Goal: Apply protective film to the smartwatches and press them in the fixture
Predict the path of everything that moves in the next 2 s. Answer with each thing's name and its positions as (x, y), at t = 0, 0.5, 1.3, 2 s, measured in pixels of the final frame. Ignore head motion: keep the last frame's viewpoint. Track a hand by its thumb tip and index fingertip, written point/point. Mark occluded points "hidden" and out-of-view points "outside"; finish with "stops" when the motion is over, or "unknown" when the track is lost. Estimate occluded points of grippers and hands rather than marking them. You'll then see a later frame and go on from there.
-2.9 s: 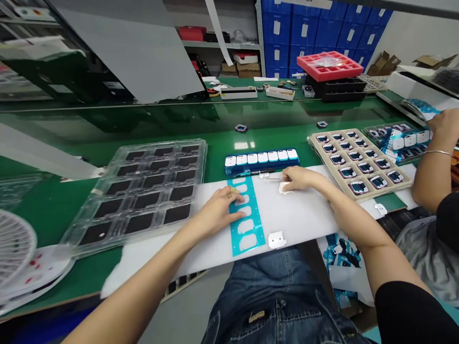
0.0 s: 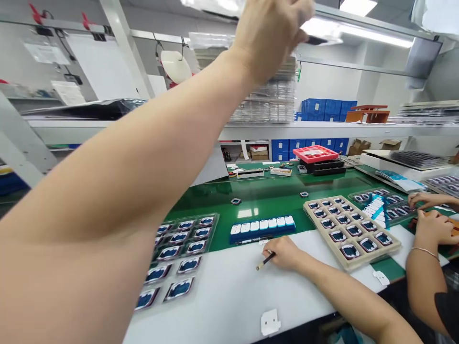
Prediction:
black tweezers: (267, 259) (265, 263) (270, 243) (277, 247)
clear plastic tray with black pads: (258, 17) (241, 36) (241, 44) (235, 35)
left hand: (302, 39)/(306, 21) (288, 67)/(276, 37) (270, 42)/(244, 14) (265, 35)/(257, 28)
right hand: (267, 255)/(267, 259) (268, 259)/(266, 263) (274, 247)/(274, 245) (289, 144)/(285, 131)

